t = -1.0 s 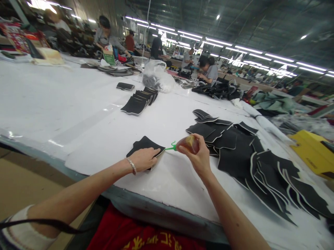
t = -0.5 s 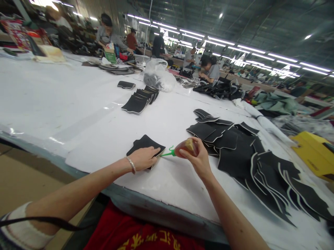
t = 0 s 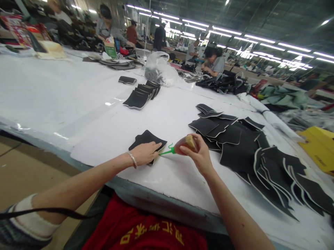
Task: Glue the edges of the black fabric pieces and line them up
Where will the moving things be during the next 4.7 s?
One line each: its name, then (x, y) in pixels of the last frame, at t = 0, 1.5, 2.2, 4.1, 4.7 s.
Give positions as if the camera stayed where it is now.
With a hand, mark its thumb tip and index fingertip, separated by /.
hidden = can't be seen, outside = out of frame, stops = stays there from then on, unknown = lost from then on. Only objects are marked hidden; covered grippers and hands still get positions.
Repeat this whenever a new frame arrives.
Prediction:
glue bottle with green nozzle: (186, 144) (186, 151) (188, 148) (288, 158) (315, 172)
black fabric piece: (148, 144) (148, 144) (147, 144) (134, 102) (134, 102)
right hand: (180, 149)/(188, 138) (182, 155)/(189, 142) (182, 152)/(192, 141) (289, 162)/(271, 145) (309, 168)/(299, 153)

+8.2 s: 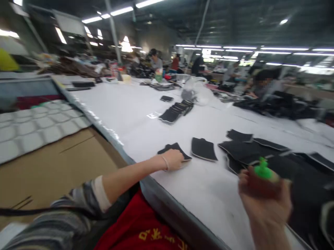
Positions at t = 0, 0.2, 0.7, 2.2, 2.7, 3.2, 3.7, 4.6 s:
glue bottle with green nozzle: hidden (259, 180) (219, 168) (213, 170) (212, 171) (205, 178) (212, 173) (211, 177)
left hand: (182, 164)/(182, 165) (181, 164)/(187, 162) stops

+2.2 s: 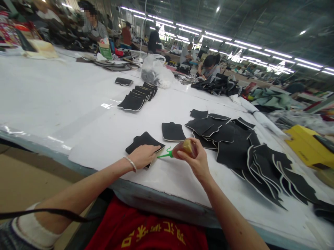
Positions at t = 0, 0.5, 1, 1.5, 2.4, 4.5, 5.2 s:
glue bottle with green nozzle: (184, 149) (183, 151) (178, 159) (184, 152) (183, 157) (257, 148) (260, 152)
black fabric piece: (145, 147) (145, 147) (145, 146) (145, 146) (145, 147) (128, 104) (127, 105)
black fabric piece: (173, 132) (173, 132) (173, 132) (173, 132) (173, 132) (173, 132) (164, 141)
left hand: (155, 152)/(161, 147) (155, 152)/(160, 147) (155, 153)/(160, 147) (155, 153)/(161, 147) (154, 152)/(160, 147) (133, 110)/(133, 115) (155, 135)/(153, 133)
right hand: (178, 150)/(187, 139) (177, 156)/(185, 144) (175, 162)/(182, 147) (180, 155)/(188, 142) (177, 161)/(186, 150) (262, 147)/(248, 137) (277, 154)/(252, 138)

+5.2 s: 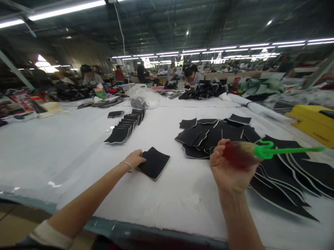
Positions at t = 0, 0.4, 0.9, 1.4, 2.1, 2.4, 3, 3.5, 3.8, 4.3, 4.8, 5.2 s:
glue bottle with green nozzle: (243, 153) (220, 151) (213, 152) (185, 154) (171, 155) (174, 155) (177, 152) (176, 158) (175, 159) (171, 170) (175, 163) (178, 160)
black fabric piece: (153, 162) (144, 164) (144, 164) (144, 164) (142, 164) stops
left hand: (144, 159)/(143, 157) (154, 173)/(153, 166) (154, 170)/(154, 168) (151, 168)/(158, 161) (153, 169)/(158, 161) (153, 169)/(158, 161) (153, 170)/(157, 161) (152, 169)/(157, 161) (153, 169)/(156, 161) (152, 171)/(157, 164) stops
right hand: (260, 153)/(230, 140) (236, 147)/(215, 144) (227, 146)/(206, 145) (180, 154)/(190, 145) (163, 158)/(173, 145) (167, 156)/(176, 146) (169, 156)/(178, 145) (170, 160)/(178, 150) (169, 164)/(177, 152) (167, 173)/(173, 158) (171, 168)/(177, 155) (174, 165)/(180, 152)

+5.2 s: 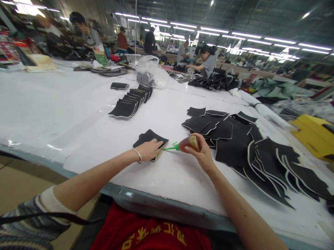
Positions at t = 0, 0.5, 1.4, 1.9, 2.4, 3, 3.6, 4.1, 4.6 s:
glue bottle with green nozzle: (188, 144) (190, 140) (228, 145) (248, 149) (277, 153) (333, 171) (252, 150) (240, 150) (221, 147)
black fabric piece: (150, 142) (150, 143) (152, 145) (135, 127) (120, 111) stops
black fabric piece: (196, 124) (196, 124) (196, 124) (196, 124) (196, 124) (205, 122) (179, 137) (151, 152) (152, 150)
left hand: (159, 150)/(163, 145) (159, 150)/(164, 148) (145, 138)/(139, 137) unknown
right hand: (185, 148)/(191, 138) (186, 142)/(194, 132) (233, 141)/(218, 135) unknown

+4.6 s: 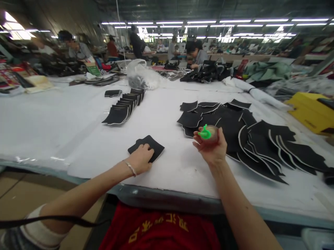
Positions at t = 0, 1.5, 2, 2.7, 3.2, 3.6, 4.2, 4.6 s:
glue bottle with green nozzle: (209, 135) (174, 143) (177, 143) (174, 148) (173, 154) (171, 156) (181, 143) (182, 143)
left hand: (149, 163)/(151, 156) (154, 151)/(159, 146) (154, 153)/(159, 145) (153, 155)/(158, 155) (153, 154)/(158, 146) (152, 154)/(159, 148) (152, 153)/(159, 147) (152, 157)/(159, 152)
right hand: (219, 126)/(202, 129) (166, 147)/(173, 132) (170, 144)/(178, 133) (169, 150)/(176, 137) (167, 156)/(175, 143) (167, 159)/(173, 145) (174, 149)/(181, 136) (176, 149)/(184, 135)

